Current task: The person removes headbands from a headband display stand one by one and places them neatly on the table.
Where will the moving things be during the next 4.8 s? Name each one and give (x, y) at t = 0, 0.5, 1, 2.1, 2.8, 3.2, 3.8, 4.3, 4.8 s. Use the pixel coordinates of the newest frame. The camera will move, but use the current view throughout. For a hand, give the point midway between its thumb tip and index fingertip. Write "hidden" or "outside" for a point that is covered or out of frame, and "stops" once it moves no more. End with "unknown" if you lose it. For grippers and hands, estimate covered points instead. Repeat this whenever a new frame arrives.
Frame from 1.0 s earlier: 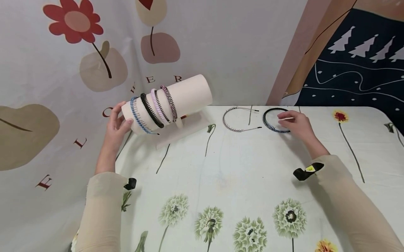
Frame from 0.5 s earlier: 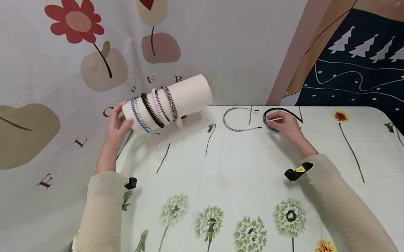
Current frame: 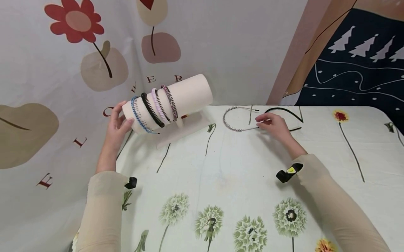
black headband with pink patterned teeth: (171, 102) (171, 102) (171, 102) (171, 102) (171, 102) (171, 102) (171, 102) (173, 99) (184, 94)
right hand: (252, 121) (241, 124) (228, 127) (201, 127) (185, 124) (177, 120) (170, 114) (174, 113) (184, 111)

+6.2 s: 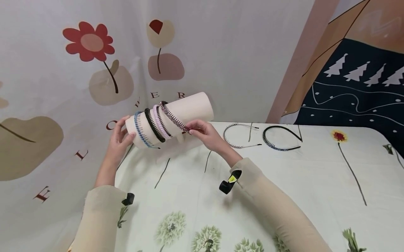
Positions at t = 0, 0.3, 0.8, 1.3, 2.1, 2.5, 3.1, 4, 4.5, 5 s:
black headband with pink patterned teeth: (174, 119) (180, 114) (193, 109) (200, 104) (220, 104) (229, 109) (243, 115) (260, 124) (273, 130) (284, 133)
right hand: (183, 129) (188, 125) (199, 118) (207, 112) (222, 111) (232, 115) (250, 121) (269, 131) (280, 137) (292, 140)

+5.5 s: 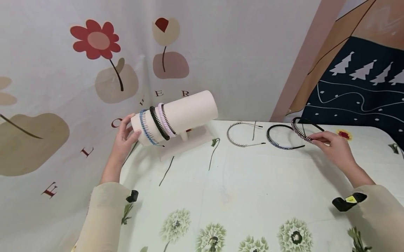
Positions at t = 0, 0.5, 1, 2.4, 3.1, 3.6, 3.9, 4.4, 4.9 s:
black headband with pink patterned teeth: (299, 132) (306, 135) (309, 137) (314, 143) stops
right hand: (307, 140) (313, 141) (318, 142) (323, 150) (323, 154) (324, 153) (324, 151) (325, 147) (323, 146)

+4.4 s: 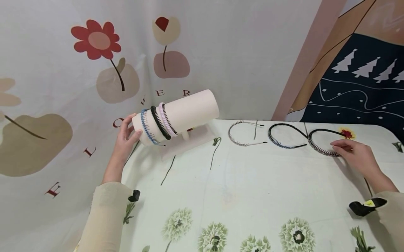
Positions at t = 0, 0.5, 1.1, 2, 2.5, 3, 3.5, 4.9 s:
right hand: (328, 145) (326, 144) (321, 145) (312, 143) (307, 143) (300, 144) (285, 143) (228, 147)

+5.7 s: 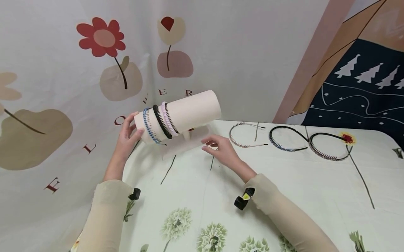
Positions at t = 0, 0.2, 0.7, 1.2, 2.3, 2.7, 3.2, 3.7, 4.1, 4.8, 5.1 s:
lilac toothed headband: (168, 119) (168, 119) (168, 119) (167, 117) (173, 117) (177, 116) (186, 114) (193, 111) (202, 107) (226, 105) (243, 106)
right hand: (196, 145) (190, 143) (174, 132) (165, 123) (171, 123) (175, 123) (185, 122) (192, 120) (200, 116) (227, 110) (245, 114)

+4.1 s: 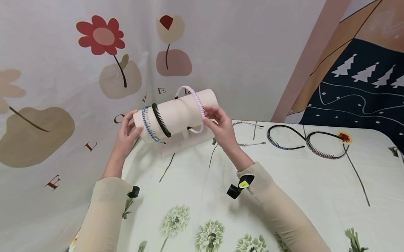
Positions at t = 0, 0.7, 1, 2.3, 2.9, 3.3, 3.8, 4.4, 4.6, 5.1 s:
lilac toothed headband: (200, 105) (224, 103) (241, 104) (295, 115) (309, 124) (325, 130) (344, 137) (355, 147) (353, 149) (355, 152)
right hand: (198, 114) (224, 108) (243, 112) (294, 123) (310, 131) (326, 135) (344, 142) (355, 151) (356, 155) (361, 157)

